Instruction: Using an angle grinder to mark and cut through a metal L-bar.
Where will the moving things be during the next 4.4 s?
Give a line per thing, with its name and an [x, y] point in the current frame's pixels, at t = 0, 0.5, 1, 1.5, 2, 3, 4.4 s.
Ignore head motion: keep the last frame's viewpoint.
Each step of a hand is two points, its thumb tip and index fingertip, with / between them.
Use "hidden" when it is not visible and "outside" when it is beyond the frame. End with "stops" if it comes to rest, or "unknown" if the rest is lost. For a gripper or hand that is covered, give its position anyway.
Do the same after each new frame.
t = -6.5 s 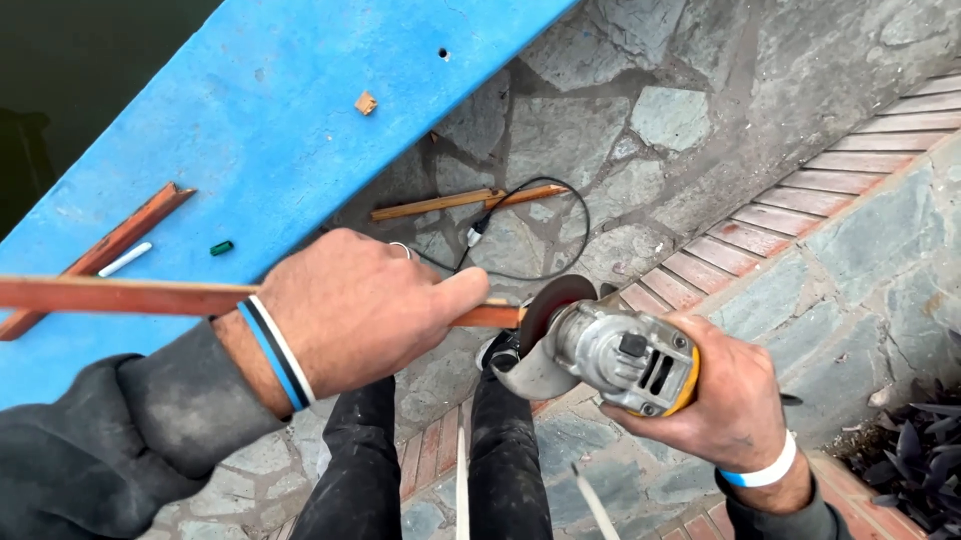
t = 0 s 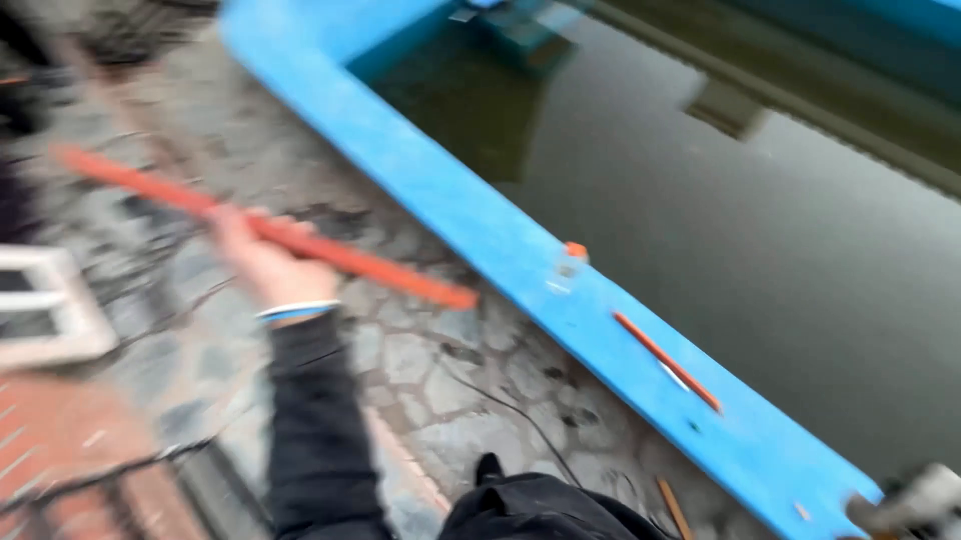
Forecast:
yellow angle grinder: [919, 507] outside outside outside outside outside outside
long orange L-bar: [267, 228] [260, 303] [281, 368] [347, 316] [501, 464] [544, 523] [657, 421]
shorter orange L-bar: [667, 361] [667, 361] [667, 361] [667, 361] [667, 361] [667, 361] [683, 438]
left hand: [206, 200]/[243, 218] [228, 318]/[233, 328] [268, 347]/[251, 338] [377, 341]/[336, 327] [500, 483]/[506, 444] outside/[527, 517] [674, 438]/[679, 435]
right hand: [864, 519]/[861, 478] outside outside [777, 415]/[780, 384] outside outside [752, 507]/[769, 487]

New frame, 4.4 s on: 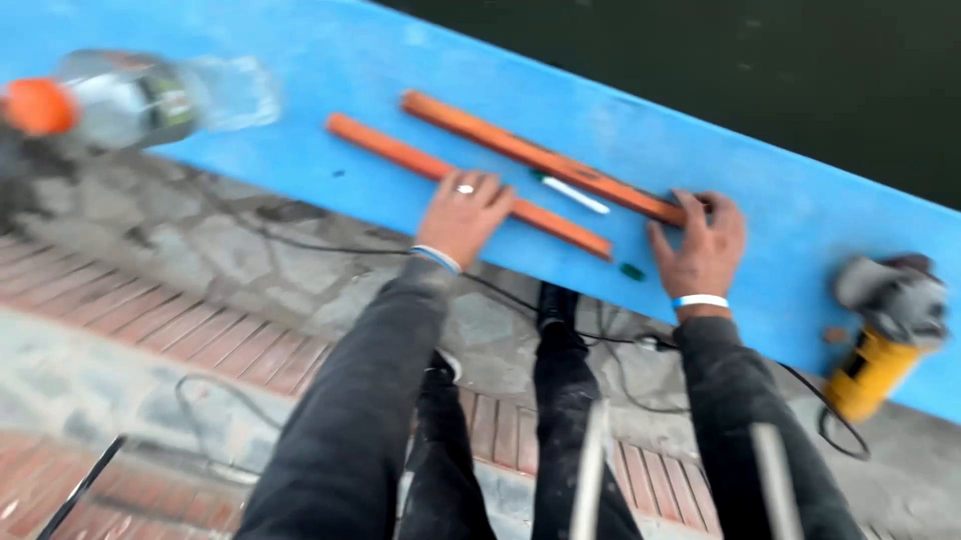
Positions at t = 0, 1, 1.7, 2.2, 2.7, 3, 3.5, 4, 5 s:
long orange L-bar: [468, 185] [348, 375] outside outside outside outside outside outside outside
shorter orange L-bar: [544, 159] [491, 203] outside outside hidden hidden outside outside outside
left hand: [504, 201]/[510, 192] [355, 388]/[363, 354] outside outside outside outside outside outside outside
right hand: [652, 229]/[677, 195] [544, 381]/[548, 366] outside outside outside outside outside [21, 360]/[54, 326] outside

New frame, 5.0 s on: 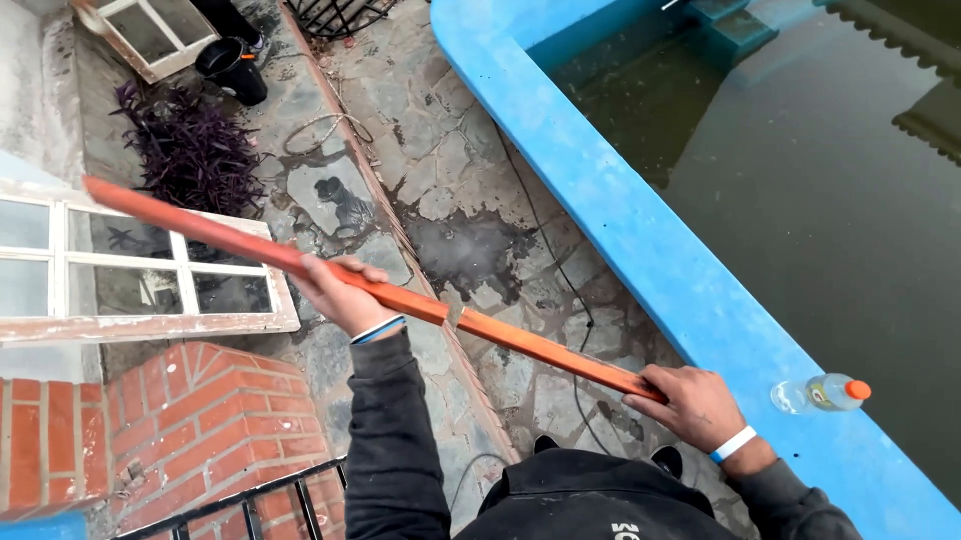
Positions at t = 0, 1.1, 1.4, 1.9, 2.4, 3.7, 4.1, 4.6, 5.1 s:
long orange L-bar: [273, 253] [270, 253] [266, 251] [282, 237] [285, 260] [320, 221] [297, 239] [286, 255] [303, 262]
shorter orange L-bar: [578, 364] [569, 371] [567, 369] [516, 346] [550, 339] [622, 342] [610, 337] [561, 325] [579, 332]
left hand: [304, 258]/[283, 239] [300, 263]/[287, 240] [296, 265]/[285, 238] [336, 254]/[358, 268] [305, 250]/[276, 230] [407, 241]/[405, 228] [378, 245]/[380, 236] [337, 257]/[319, 231] [357, 249]/[343, 239]
right hand: [631, 398]/[649, 393] [616, 404]/[634, 395] [613, 405]/[634, 399] [584, 386]/[602, 374] [558, 351]/[585, 339] [617, 351]/[631, 332] [597, 344]/[614, 324] [574, 341]/[591, 321] [576, 337]/[596, 337]

